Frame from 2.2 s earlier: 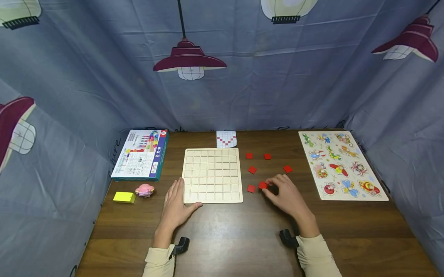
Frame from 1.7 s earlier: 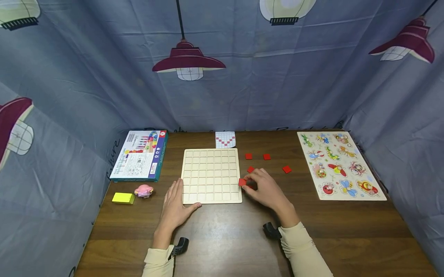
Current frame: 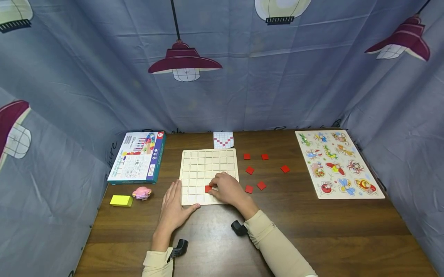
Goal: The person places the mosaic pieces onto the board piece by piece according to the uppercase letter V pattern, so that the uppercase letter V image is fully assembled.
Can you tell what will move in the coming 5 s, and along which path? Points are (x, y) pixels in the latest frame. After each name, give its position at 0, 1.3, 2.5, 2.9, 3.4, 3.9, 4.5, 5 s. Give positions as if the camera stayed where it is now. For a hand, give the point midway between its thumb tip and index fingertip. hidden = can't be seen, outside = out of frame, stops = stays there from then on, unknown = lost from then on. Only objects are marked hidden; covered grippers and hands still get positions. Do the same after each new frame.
red square mosaic tile: (261, 185) (261, 186) (257, 181) (237, 177) (214, 178) (203, 180) stops
right hand: (213, 190) (266, 188) (262, 184) (242, 179) (220, 180) (207, 181) stops

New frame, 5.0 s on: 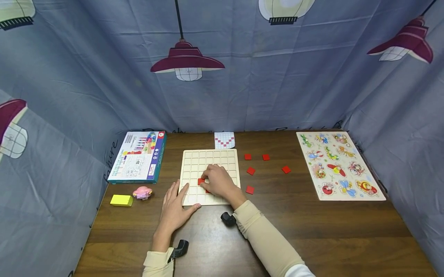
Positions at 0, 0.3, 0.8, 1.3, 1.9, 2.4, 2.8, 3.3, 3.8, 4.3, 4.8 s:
red square mosaic tile: (250, 190) (250, 190) (250, 190) (250, 190) (251, 189) (251, 188) (244, 181) (215, 174) (200, 173) (195, 174) (193, 175)
right hand: (205, 182) (205, 182) (229, 183) (256, 192) (258, 191) (259, 190) (251, 184) (222, 175) (207, 174) (201, 174) (200, 174)

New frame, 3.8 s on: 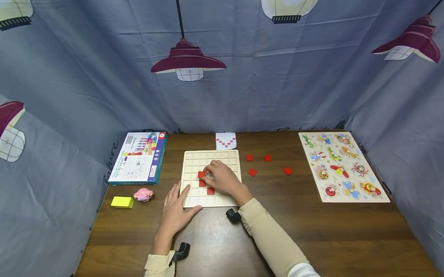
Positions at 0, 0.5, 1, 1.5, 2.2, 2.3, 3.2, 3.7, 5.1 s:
red square mosaic tile: (253, 172) (253, 172) (253, 172) (253, 172) (253, 172) (253, 172) (253, 173) (253, 172) (201, 167)
right hand: (208, 176) (202, 176) (201, 175) (200, 176) (248, 174) (255, 173) (260, 173) (260, 174) (206, 169)

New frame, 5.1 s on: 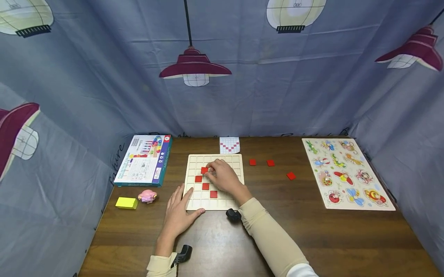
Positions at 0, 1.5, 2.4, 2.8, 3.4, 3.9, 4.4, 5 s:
red square mosaic tile: (205, 170) (191, 172) stops
right hand: (210, 172) (197, 171) (233, 161) (278, 168) (298, 178) (299, 177) (298, 177) (295, 181)

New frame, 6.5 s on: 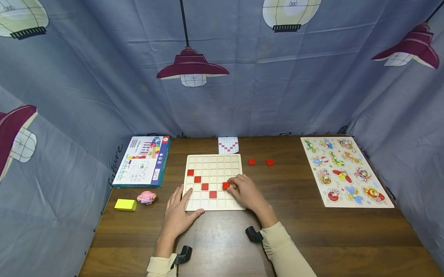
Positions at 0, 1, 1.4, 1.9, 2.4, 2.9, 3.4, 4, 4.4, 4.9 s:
right hand: (232, 187) (226, 188) (226, 188) (227, 188) (227, 187) (266, 166) (276, 163) (276, 165) (276, 166) (272, 170)

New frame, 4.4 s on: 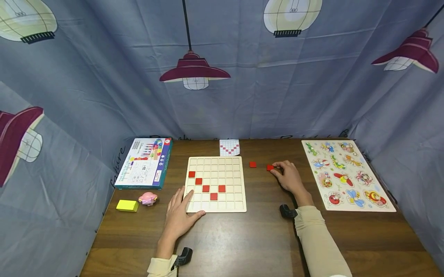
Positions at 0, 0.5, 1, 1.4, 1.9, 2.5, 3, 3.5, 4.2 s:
red square mosaic tile: (270, 168) (266, 171) (248, 175) (239, 177) (232, 180) stops
right hand: (277, 168) (273, 172) (255, 176) (245, 177) (238, 180) (235, 181) (234, 182) (234, 182) (256, 168)

